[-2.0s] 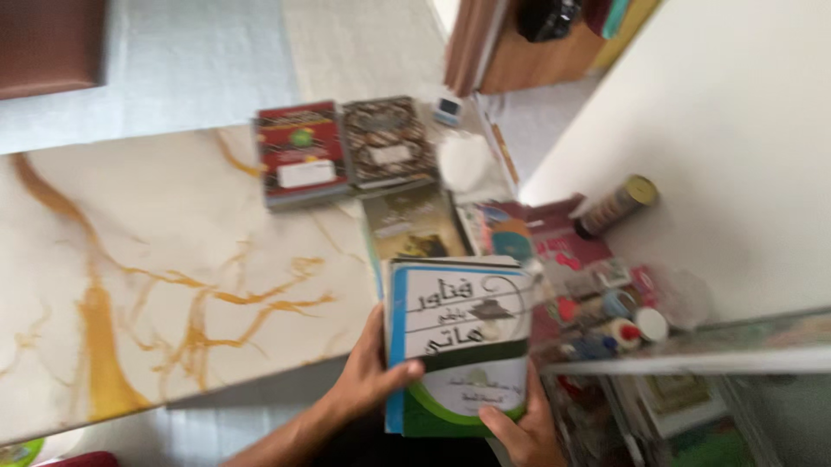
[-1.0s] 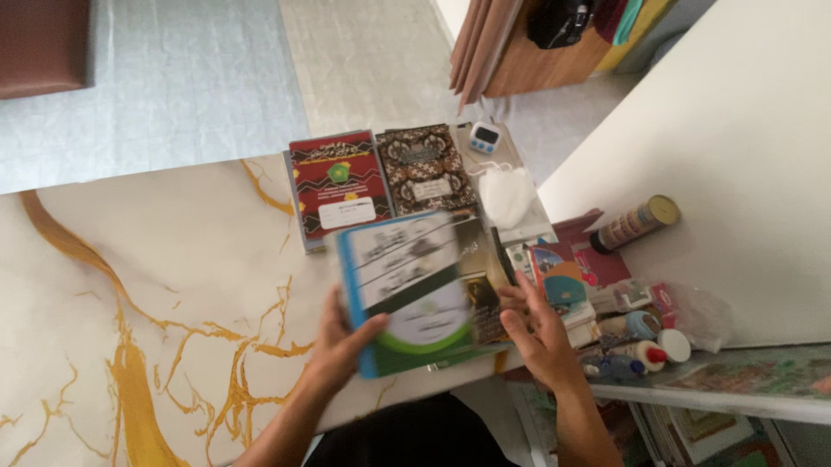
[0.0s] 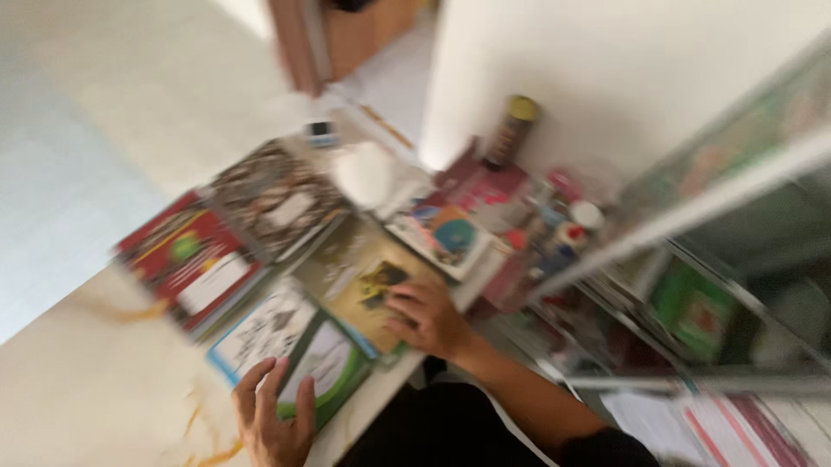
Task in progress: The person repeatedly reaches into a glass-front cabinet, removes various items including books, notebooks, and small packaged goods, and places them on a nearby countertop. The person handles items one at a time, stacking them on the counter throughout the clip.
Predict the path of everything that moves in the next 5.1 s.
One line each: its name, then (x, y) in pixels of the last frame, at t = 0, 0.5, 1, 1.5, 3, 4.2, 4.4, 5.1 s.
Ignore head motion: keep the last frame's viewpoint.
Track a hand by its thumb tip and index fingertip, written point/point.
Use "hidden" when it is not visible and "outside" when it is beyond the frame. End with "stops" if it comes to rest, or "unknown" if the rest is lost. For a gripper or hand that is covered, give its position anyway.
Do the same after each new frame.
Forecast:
stack of papers with green-bordered booklet: hidden (634, 239) (634, 239) (634, 239) (634, 239) (631, 241) (633, 242) (644, 262)
left hand: (311, 377)/(285, 358) (382, 313)/(374, 301) (344, 289)/(328, 283) (350, 296)/(324, 297) (576, 322)/(576, 305) (607, 259)/(604, 256) (610, 262)/(603, 254) (607, 271)/(575, 278)
right hand: (388, 325)/(392, 305) (534, 307)/(540, 302) (708, 196)/(721, 188) (682, 154)/(688, 145) (610, 319)/(612, 320) (606, 263)/(610, 268) (606, 263)/(610, 267) (644, 283)/(643, 284)

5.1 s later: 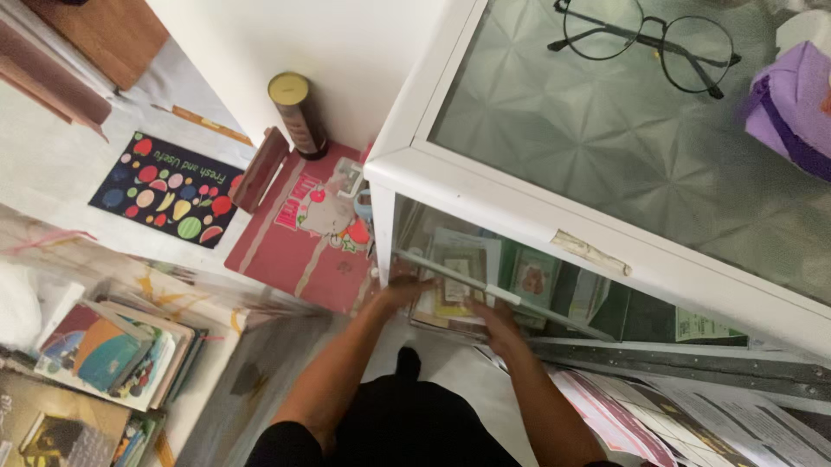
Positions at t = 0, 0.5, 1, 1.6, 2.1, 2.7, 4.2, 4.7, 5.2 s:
stack of papers with green-bordered booklet: (457, 279) (438, 324) outside outside outside outside outside stops
left hand: (440, 285)/(421, 292) (424, 335)/(425, 314) outside/(314, 453) outside outside outside outside outside outside
right hand: (467, 299)/(479, 290) (453, 350)/(470, 325) outside/(371, 449) outside outside outside outside outside outside

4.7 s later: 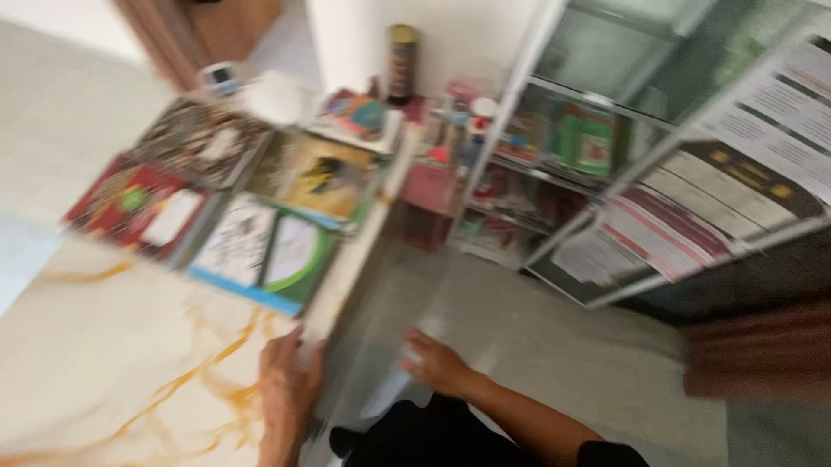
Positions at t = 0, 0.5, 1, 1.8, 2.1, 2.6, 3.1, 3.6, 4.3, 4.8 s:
stack of brown cartoon notebooks: (526, 130) (526, 130) (526, 130) (528, 114) (525, 125) (530, 122) (541, 161) (496, 176) (297, 358) (97, 423)
left hand: (318, 344)/(300, 326) (441, 312)/(428, 293) (484, 246)/(478, 232) (510, 178)/(511, 162) (499, 176)/(494, 164) (507, 165)/(505, 156) (517, 193)/(514, 196) (481, 216)/(470, 212) (285, 400)/(300, 389) outside
right hand: (404, 367)/(406, 338) (543, 351)/(546, 343) (546, 290)/(551, 285) (523, 165)/(520, 167) (521, 163)/(518, 170) (528, 154)/(525, 160) (558, 195)/(555, 202) (529, 213)/(515, 205) (365, 331)/(347, 326) (192, 374)/(193, 365)

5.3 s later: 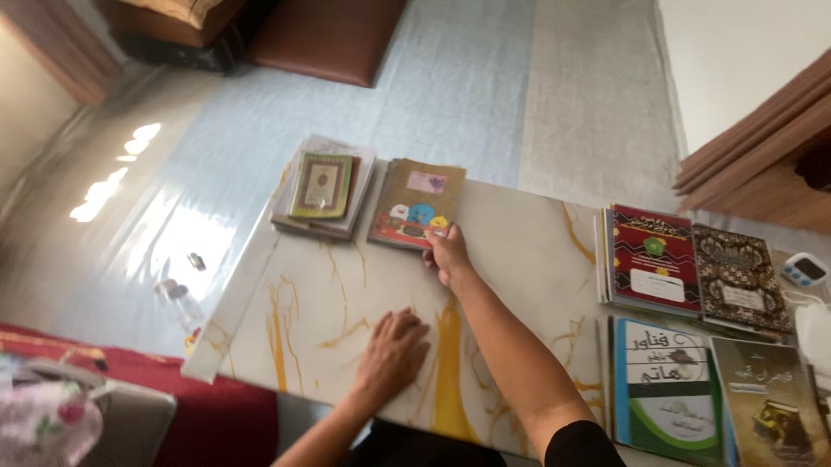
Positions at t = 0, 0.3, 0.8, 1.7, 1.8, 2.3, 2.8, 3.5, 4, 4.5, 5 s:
stack of brown cartoon notebooks: (418, 205) (393, 198) (390, 190) stops
left hand: (426, 346)/(427, 326) (415, 355)/(417, 334) (406, 353)/(409, 344) outside outside outside outside outside outside outside outside
right hand: (429, 231)/(436, 228) (409, 233)/(426, 238) (420, 351)/(433, 324) outside outside outside outside outside outside outside outside

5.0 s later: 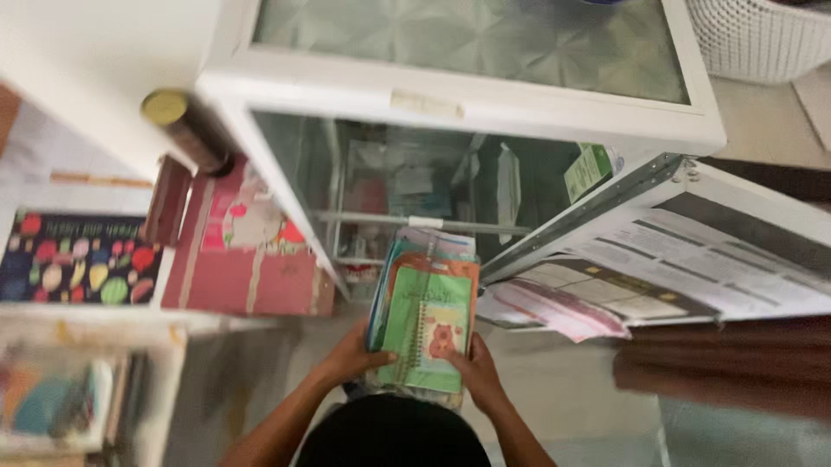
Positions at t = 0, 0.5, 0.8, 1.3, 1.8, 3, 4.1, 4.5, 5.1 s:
green book stack with bear notebook: (426, 318) outside outside outside outside outside stops
left hand: (394, 358)/(394, 322) outside/(335, 454) outside outside outside outside outside (368, 452)/(367, 429) (380, 180)/(378, 169)
right hand: (446, 349)/(449, 331) (426, 455)/(424, 426) outside outside outside outside outside (462, 440)/(463, 426) (438, 337)/(439, 328)

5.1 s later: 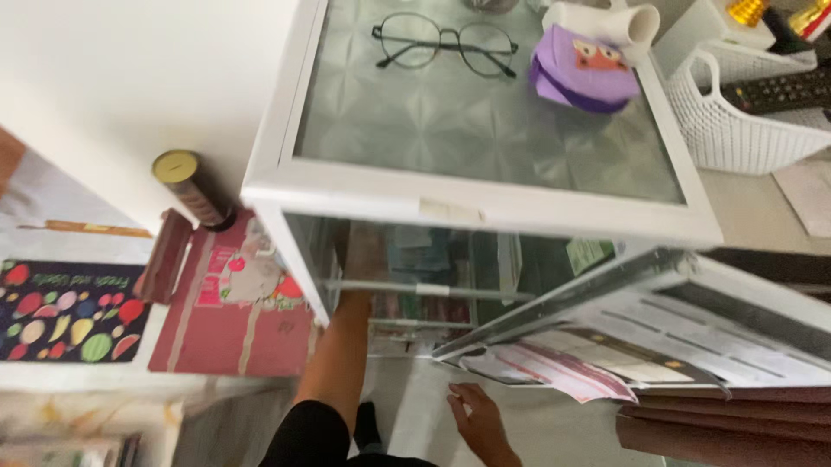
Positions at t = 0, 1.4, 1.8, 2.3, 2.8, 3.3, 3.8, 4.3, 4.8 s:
gray pen holder: hidden (390, 366) outside outside outside hidden hidden hidden hidden
left hand: (382, 238)/(378, 226) (369, 383)/(373, 375) outside outside outside unknown
right hand: (452, 402)/(452, 391) (443, 396)/(441, 361) outside/(335, 463) outside outside outside outside outside outside

